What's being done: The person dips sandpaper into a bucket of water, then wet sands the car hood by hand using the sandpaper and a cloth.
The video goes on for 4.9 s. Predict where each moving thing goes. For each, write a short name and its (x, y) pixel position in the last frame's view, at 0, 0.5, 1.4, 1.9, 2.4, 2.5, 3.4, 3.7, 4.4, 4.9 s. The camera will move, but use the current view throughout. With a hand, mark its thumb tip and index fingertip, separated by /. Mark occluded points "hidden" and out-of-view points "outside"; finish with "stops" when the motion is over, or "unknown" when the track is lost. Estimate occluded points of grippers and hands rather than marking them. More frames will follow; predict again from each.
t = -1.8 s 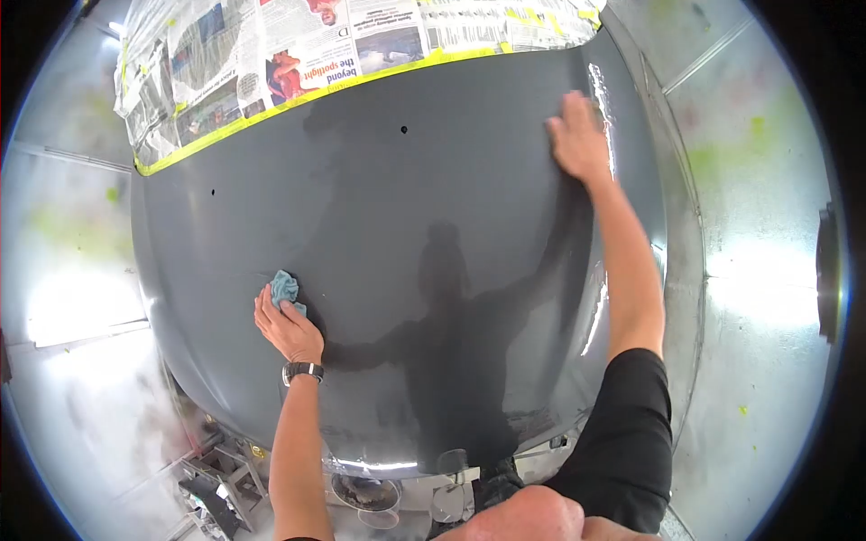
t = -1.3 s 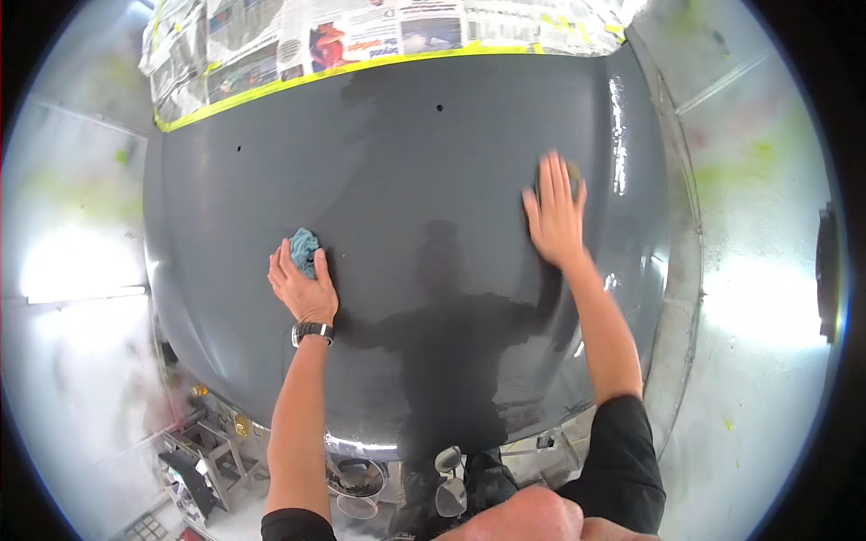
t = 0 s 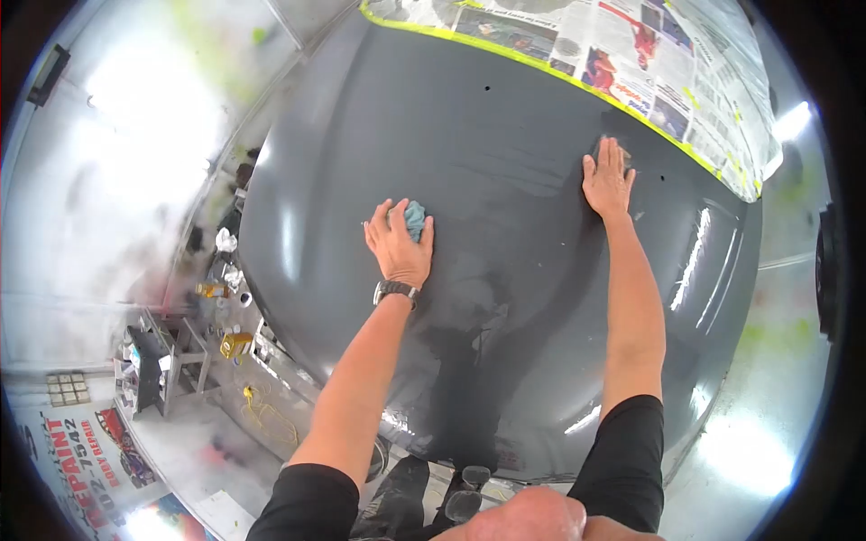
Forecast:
folded sandpaper: (613, 156) (595, 139) (572, 143) (593, 115) (645, 146) (653, 153) (585, 149) (549, 191) (525, 184) (497, 223)
right hand: (582, 161)/(600, 141) (565, 146)/(579, 126) (543, 163)/(556, 137) (565, 120)/(576, 107) (614, 131)/(626, 124) (626, 137)/(646, 136) (557, 172)/(571, 140) (528, 232)/(533, 192) (493, 220)/(507, 183) (470, 276)/(477, 235)

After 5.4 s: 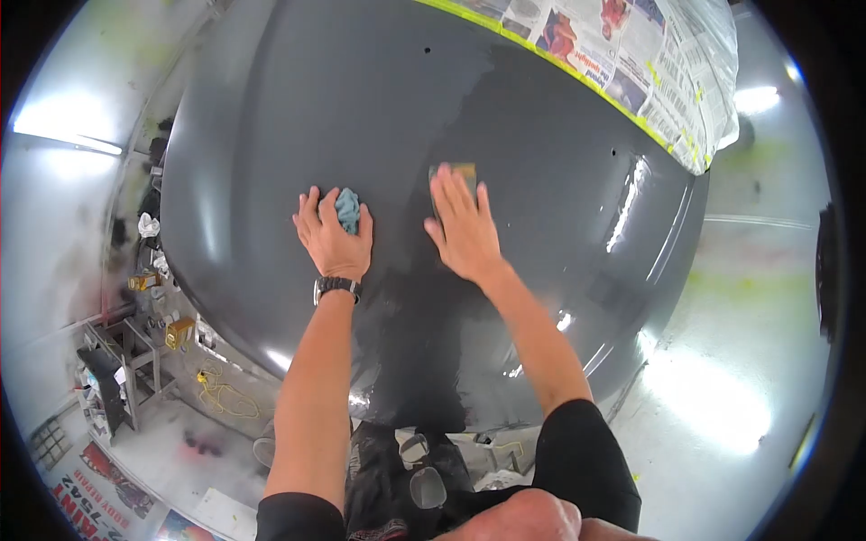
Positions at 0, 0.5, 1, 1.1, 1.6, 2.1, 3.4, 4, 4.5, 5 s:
crumpled blue cloth: (346, 211) (347, 211) (346, 212) (346, 211) (347, 212) (347, 209) (288, 288) (287, 288) (287, 286) (289, 296)
folded sandpaper: (455, 181) (490, 143) (560, 90) (552, 97) (499, 140) (428, 202) (398, 368) (395, 338) (386, 329) (367, 327)
left hand: (362, 205)/(335, 186) (361, 207)/(333, 187) (363, 211)/(336, 192) (359, 207)/(333, 188) (362, 211)/(336, 191) (360, 208)/(334, 190) (304, 286)/(275, 273) (302, 288)/(275, 276) (302, 285)/(273, 275) (297, 292)/(270, 280)
right hand: (430, 222)/(437, 181) (469, 154)/(478, 116) (531, 77)/(555, 72) (465, 46)/(486, 41) (472, 53)/(492, 38) (413, 241)/(409, 198) (386, 397)/(380, 370) (381, 374)/(377, 344) (362, 358)/(365, 330) (349, 356)/(347, 331)

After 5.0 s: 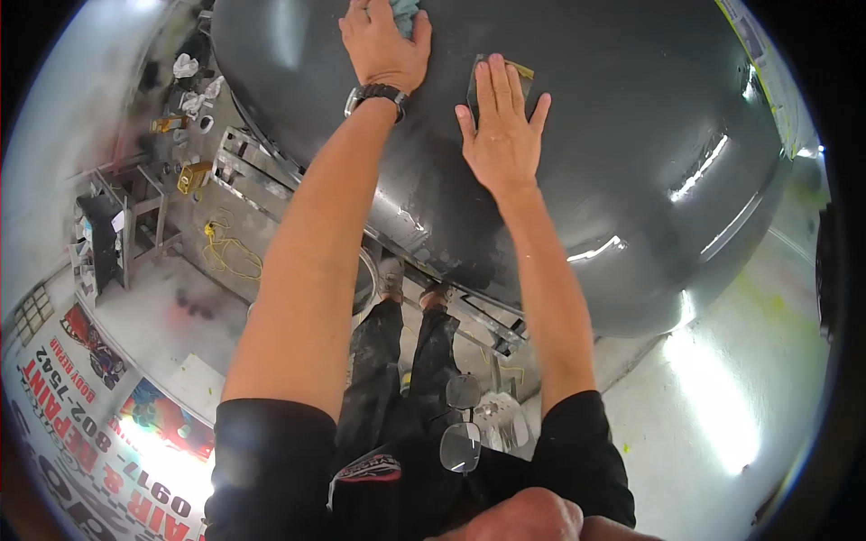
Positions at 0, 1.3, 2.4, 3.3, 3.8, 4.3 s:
folded sandpaper: (502, 84) (553, 117) (448, 176) (553, 0) outside outside
right hand: (455, 125)/(472, 81) (503, 126)/(537, 94) (414, 214)/(424, 171) (505, 28)/outside outside outside

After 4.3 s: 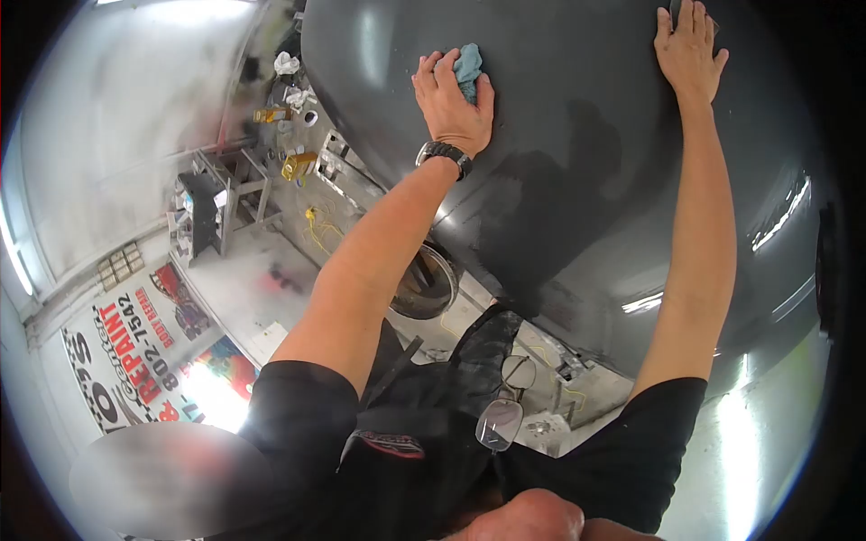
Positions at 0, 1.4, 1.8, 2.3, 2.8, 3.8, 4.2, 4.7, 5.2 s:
crumpled blue cloth: (467, 70) outside stops
folded sandpaper: (691, 19) (574, 206) (554, 177) (525, 203) (561, 286) (468, 245) (464, 241) (507, 306) (494, 291)
left hand: (485, 79)/(455, 51) (454, 7)/outside (452, 5)/outside outside (454, 3)/outside stops
right hand: (671, 17)/(694, 5) (536, 192)/(586, 192) (504, 153)/(562, 166) (493, 190)/(536, 201) (541, 255)/(566, 283) (458, 225)/(485, 251) (449, 220)/(474, 248) (504, 287)/(512, 314) (494, 268)/(502, 299)

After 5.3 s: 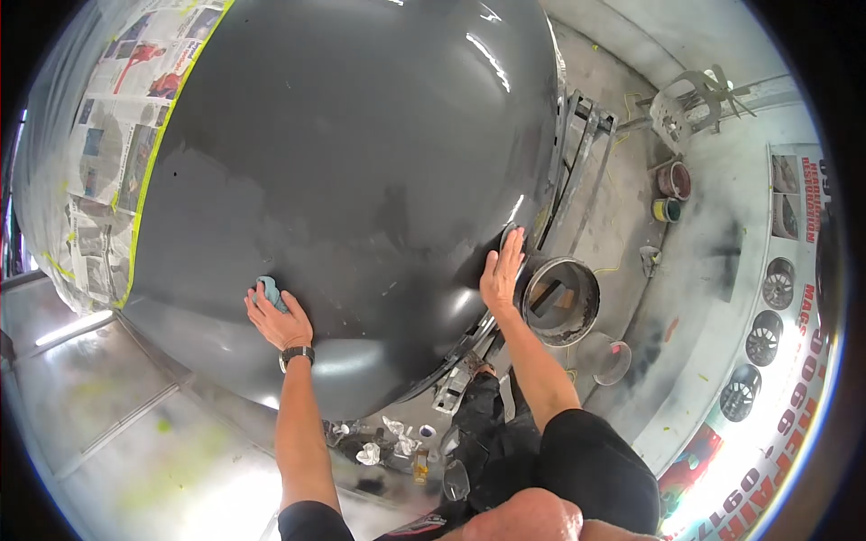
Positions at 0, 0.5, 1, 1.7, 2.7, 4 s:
crumpled blue cloth: (269, 293) (270, 292) (269, 291) (272, 289) (560, 305) (587, 299)
folded sandpaper: (510, 239) (516, 242) (472, 253) hidden (570, 307) hidden
left hand: (282, 293)/(258, 282) (283, 292)/(258, 281) (284, 293)/(255, 284) (286, 295)/(255, 284) (567, 312)/(559, 299) (596, 302)/(589, 284)
right hand: (490, 251)/(514, 230) (498, 244)/(524, 229) (464, 270)/(475, 243) (492, 315)/(490, 292) (569, 302)/(571, 303) (601, 297)/(589, 289)

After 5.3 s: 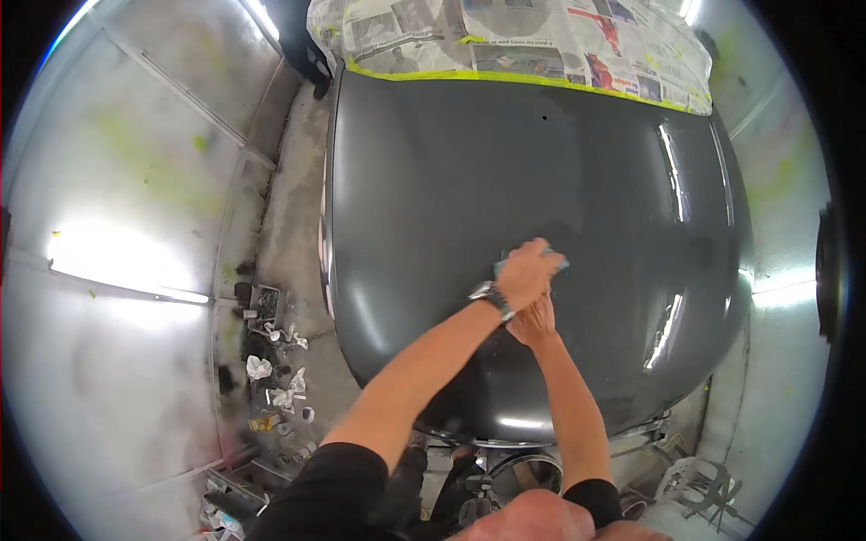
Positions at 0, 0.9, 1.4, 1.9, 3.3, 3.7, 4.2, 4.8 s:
crumpled blue cloth: (536, 264) (437, 202) stops
folded sandpaper: hidden (541, 205) (611, 206) (559, 153) (496, 112) (493, 104) (540, 92) hidden
left hand: (550, 274)/(560, 262) (442, 212)/(436, 191) (445, 214)/(437, 193) (445, 214)/(436, 192) (446, 212)/(437, 187) (447, 215)/(437, 190) (449, 218)/(437, 195) (446, 222)/(434, 197)
right hand: (506, 289)/(520, 250) (520, 236)/(526, 201) (591, 212)/(611, 194) (528, 161)/(550, 141) (489, 126)/(499, 108) (481, 117)/(491, 96) (521, 101)/(530, 89) (541, 98)/(559, 87)

